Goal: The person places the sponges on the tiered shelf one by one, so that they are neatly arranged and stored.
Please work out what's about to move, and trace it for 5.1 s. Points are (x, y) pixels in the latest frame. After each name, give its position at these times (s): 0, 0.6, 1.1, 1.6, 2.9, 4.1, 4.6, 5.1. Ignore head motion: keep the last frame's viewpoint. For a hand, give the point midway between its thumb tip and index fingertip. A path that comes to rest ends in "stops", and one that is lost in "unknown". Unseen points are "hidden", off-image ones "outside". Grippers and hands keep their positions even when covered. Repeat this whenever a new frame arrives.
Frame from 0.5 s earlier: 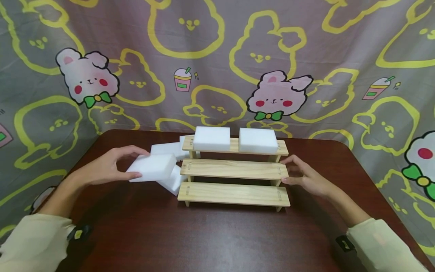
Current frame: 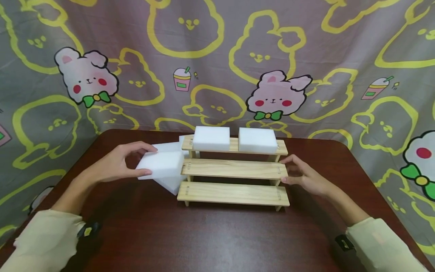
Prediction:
white rectangular sponge: (160, 165) (173, 163) (182, 165) (191, 165) (207, 168) (224, 171) (232, 171) (240, 171)
left hand: (153, 163) (167, 163) (177, 164) (186, 165) (202, 169) (219, 173) (227, 173) (235, 173)

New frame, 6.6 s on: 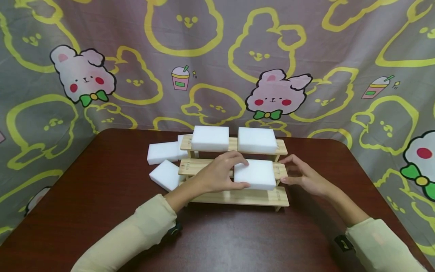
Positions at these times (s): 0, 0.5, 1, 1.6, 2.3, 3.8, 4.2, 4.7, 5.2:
left hand: (248, 177) (247, 177) (242, 178) (242, 174) (244, 170) (227, 171) (206, 169) (187, 169) (171, 167)

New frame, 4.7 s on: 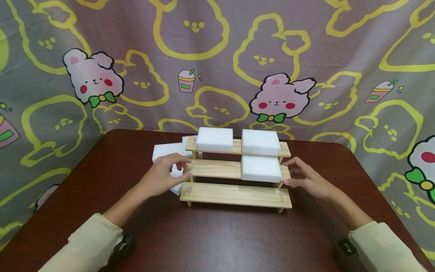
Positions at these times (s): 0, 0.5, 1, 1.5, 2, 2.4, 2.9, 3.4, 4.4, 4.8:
white rectangular sponge: (174, 178) (174, 178) (173, 176) (170, 179) (170, 179) (169, 179) (170, 178) (168, 177) (162, 169) (161, 167)
left hand: (192, 169) (176, 167) (168, 167) (163, 169) (163, 178) (162, 181) (160, 181) (158, 180) (151, 174) (150, 171)

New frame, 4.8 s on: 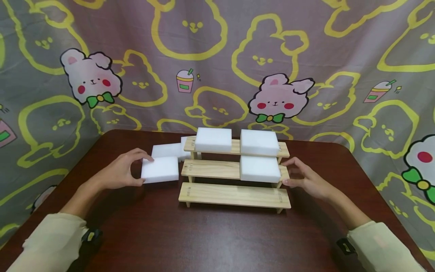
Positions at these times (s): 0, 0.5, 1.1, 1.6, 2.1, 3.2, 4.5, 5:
white rectangular sponge: (160, 169) (159, 165) (158, 163) (157, 163) (163, 167) (185, 170) (202, 170) (207, 168)
left hand: (149, 172) (148, 169) (146, 168) (146, 168) (152, 171) (173, 174) (190, 173) (194, 172)

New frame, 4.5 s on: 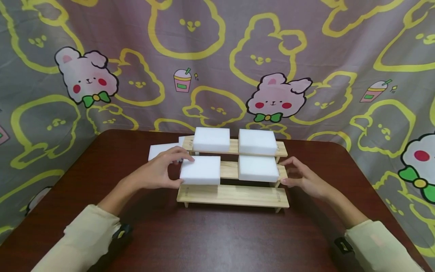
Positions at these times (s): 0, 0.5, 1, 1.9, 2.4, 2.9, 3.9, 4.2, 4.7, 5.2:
white rectangular sponge: (200, 170) (205, 168) (206, 169) (209, 167) stops
left hand: (188, 173) (192, 172) (193, 174) (195, 170) (196, 169) (196, 168) (168, 152) (161, 153) (157, 159) (155, 161)

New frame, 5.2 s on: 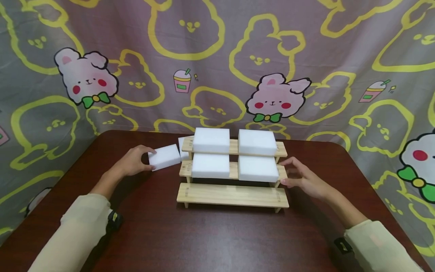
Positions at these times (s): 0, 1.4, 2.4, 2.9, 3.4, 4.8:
white rectangular sponge: (164, 157) (154, 164) (156, 181) (162, 189) (180, 196) (223, 199)
left hand: (154, 161) (142, 168) (146, 182) (149, 188) (166, 196) (209, 202)

